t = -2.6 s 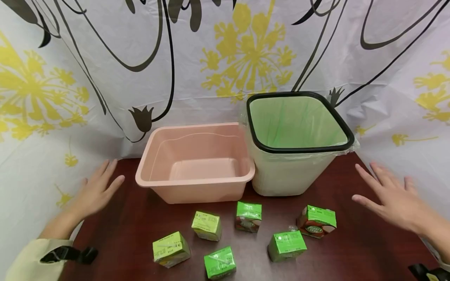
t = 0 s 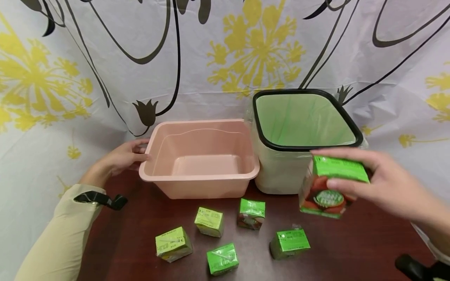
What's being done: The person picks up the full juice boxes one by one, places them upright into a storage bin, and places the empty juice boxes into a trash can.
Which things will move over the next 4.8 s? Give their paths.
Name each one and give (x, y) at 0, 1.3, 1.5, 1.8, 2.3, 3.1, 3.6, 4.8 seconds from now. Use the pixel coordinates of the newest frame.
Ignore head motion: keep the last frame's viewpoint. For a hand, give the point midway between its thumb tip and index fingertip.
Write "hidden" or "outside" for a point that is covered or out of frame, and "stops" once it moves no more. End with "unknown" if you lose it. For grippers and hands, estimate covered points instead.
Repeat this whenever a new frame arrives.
red and green juice box: (332, 186) (177, 115) (178, 120) (184, 133) (190, 147) (194, 152) stops
right hand: (326, 167) (166, 101) (171, 110) (180, 123) (188, 140) (192, 149) (190, 135) (212, 188)

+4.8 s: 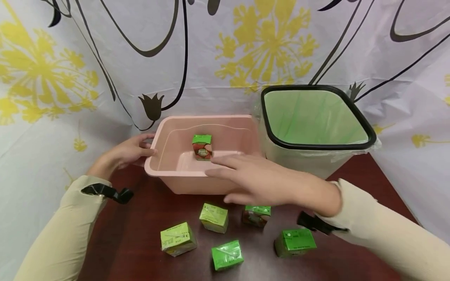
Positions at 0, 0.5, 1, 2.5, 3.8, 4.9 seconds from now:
green juice box: (295, 243) (295, 243) (295, 243) (302, 233) (230, 142) (217, 135)
right hand: (219, 186) (293, 223) (304, 241) (295, 223) (218, 126) (218, 132)

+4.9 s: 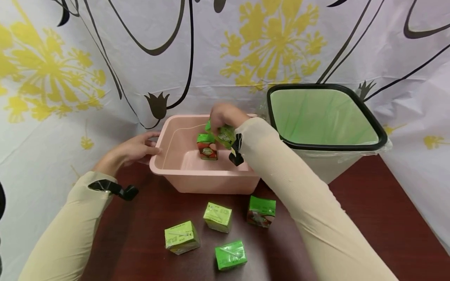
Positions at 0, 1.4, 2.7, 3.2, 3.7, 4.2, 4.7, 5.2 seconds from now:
green juice box: (222, 134) (226, 143) (234, 147) stops
right hand: (223, 131) (236, 137) unknown

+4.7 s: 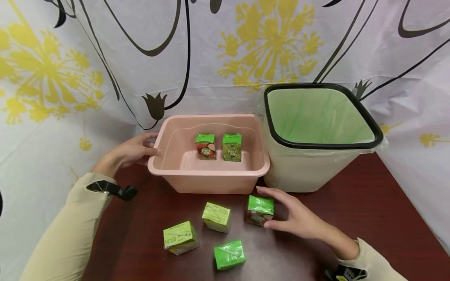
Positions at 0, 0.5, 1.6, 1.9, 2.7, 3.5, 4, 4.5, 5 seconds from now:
red and green juice box: (259, 211) (260, 210) (268, 212) (273, 199) (243, 135) (211, 125) (207, 139) (199, 149) (204, 154)
right hand: (265, 207) (255, 206) (259, 200) (263, 186) (231, 121) (200, 116) (203, 132) (194, 144) (199, 149)

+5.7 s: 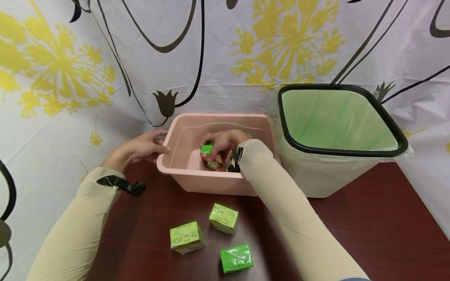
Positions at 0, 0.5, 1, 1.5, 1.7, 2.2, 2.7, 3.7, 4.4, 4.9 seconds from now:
left hand: (175, 141) (175, 141) (175, 141) (175, 141) (175, 141) (176, 141) (176, 141) (174, 141) (168, 143) (152, 172)
right hand: (209, 155) (209, 161) (200, 141) (181, 148) (183, 161) (218, 194) (279, 212) (421, 130) (405, 139) (404, 138)

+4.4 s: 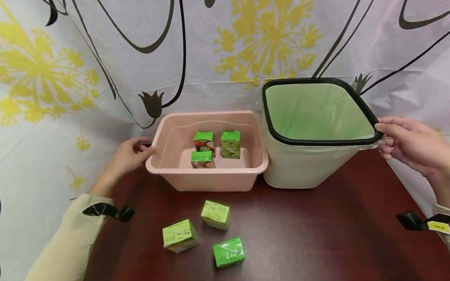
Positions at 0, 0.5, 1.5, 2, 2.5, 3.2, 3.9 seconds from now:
yellow-green and white juice box: (180, 236) (180, 236) (183, 239) (179, 238) (174, 220) (193, 162) (275, 92)
left hand: (156, 144) (139, 173) (193, 237) (190, 232) (185, 211) (207, 151) (291, 73)

